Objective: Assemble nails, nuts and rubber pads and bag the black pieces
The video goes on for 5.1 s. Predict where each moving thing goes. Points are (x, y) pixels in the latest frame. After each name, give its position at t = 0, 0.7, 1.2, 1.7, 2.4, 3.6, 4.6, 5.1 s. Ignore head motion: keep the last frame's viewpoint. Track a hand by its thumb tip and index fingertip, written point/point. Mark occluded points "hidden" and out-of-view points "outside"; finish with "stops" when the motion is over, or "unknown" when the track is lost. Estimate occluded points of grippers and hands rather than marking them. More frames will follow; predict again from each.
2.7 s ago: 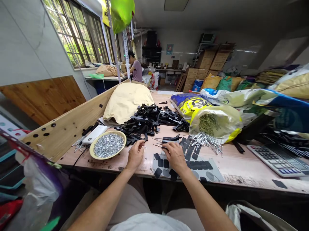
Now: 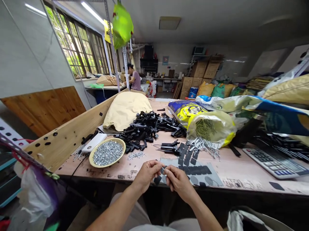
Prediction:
black plastic piece with nail: (163, 168) (199, 169) (174, 183) hidden hidden hidden hidden hidden
black plastic piece with nail: (170, 151) (170, 151) (170, 151) (170, 151) (159, 147) (156, 165) (200, 167) (163, 175)
left hand: (165, 165)/(165, 167) (149, 160)/(146, 154) (136, 160)/(139, 157) (146, 156)/(148, 157) (146, 157)/(145, 155) (156, 162)/(155, 165) (152, 161)/(148, 153) (137, 161)/(139, 155)
right hand: (165, 168)/(166, 177) (198, 171)/(197, 173) (174, 181)/(176, 187) (223, 200)/(222, 202) (158, 145)/(159, 147) (156, 167)/(158, 174) (201, 169)/(199, 171) (163, 175)/(164, 179)

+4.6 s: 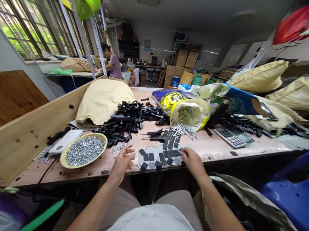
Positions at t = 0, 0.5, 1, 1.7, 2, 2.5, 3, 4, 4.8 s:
black plastic piece with nail: (181, 151) (148, 164) hidden hidden hidden hidden hidden hidden hidden
black plastic piece with nail: (156, 139) (156, 139) (156, 139) (146, 142) (140, 150) (141, 155) (143, 157) (145, 158) (187, 155)
left hand: (136, 153)/(132, 146) (121, 155)/(123, 150) (124, 152)/(126, 153) (126, 152)/(125, 153) (132, 149)/(131, 152) (138, 152)/(136, 155) (142, 154)/(141, 157) (145, 156)/(144, 157) (130, 154)/(128, 150)
right hand: (181, 153)/(180, 155) (148, 165)/(149, 168) (206, 186)/(206, 184) (146, 141)/(147, 142) (142, 149)/(142, 151) (143, 156)/(143, 159) (143, 156)/(145, 163) (146, 159)/(148, 166) (186, 156)/(185, 158)

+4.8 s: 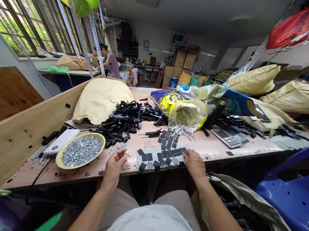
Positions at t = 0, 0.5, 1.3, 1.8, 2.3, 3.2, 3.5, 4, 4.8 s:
black plastic piece with nail: (185, 155) (154, 170) hidden hidden hidden hidden hidden hidden hidden
black plastic piece with nail: (154, 135) (154, 135) (154, 135) (149, 142) (137, 157) (169, 155) (170, 158) (156, 188) hidden
left hand: (129, 154)/(126, 150) (116, 156)/(118, 152) (123, 154)/(124, 154) (127, 151)/(126, 153) (133, 154)/(132, 155) (130, 157)/(128, 149) (120, 156)/(120, 150) (113, 159)/(117, 154) (121, 152)/(123, 154)
right hand: (184, 156)/(183, 158) (155, 170)/(157, 173) (153, 145)/(151, 142) (148, 142)/(146, 143) (139, 157)/(139, 161) (169, 155)/(169, 156) (170, 161)/(169, 163) (156, 185)/(159, 190) (151, 144)/(149, 143)

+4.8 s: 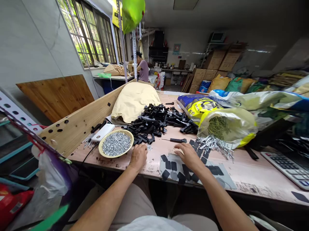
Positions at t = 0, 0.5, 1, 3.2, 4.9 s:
black plastic piece with nail: (177, 141) (169, 143) (165, 158) hidden hidden
left hand: (146, 151)/(148, 153) (156, 153)/(153, 153) (163, 155)/(159, 156) (160, 140)/(160, 137) (164, 149)/(171, 139)
right hand: (177, 150)/(175, 148) (169, 144)/(168, 145) (166, 160)/(165, 162) (231, 191)/(225, 184) (172, 144)/(171, 141)

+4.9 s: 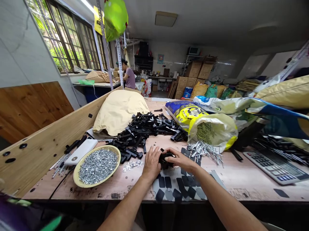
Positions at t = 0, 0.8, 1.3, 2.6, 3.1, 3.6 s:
bunch of black plastic pieces: (166, 160) (157, 155) (156, 160) (188, 171) (187, 178) (187, 186)
right hand: (166, 159)/(164, 154) (161, 165)/(159, 147) (158, 167)/(159, 148) (177, 185)/(179, 159) unknown

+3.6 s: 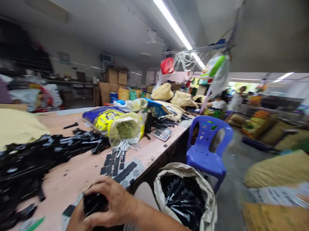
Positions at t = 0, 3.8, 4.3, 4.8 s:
right hand: outside/(83, 193) (78, 200)/(92, 187) unknown

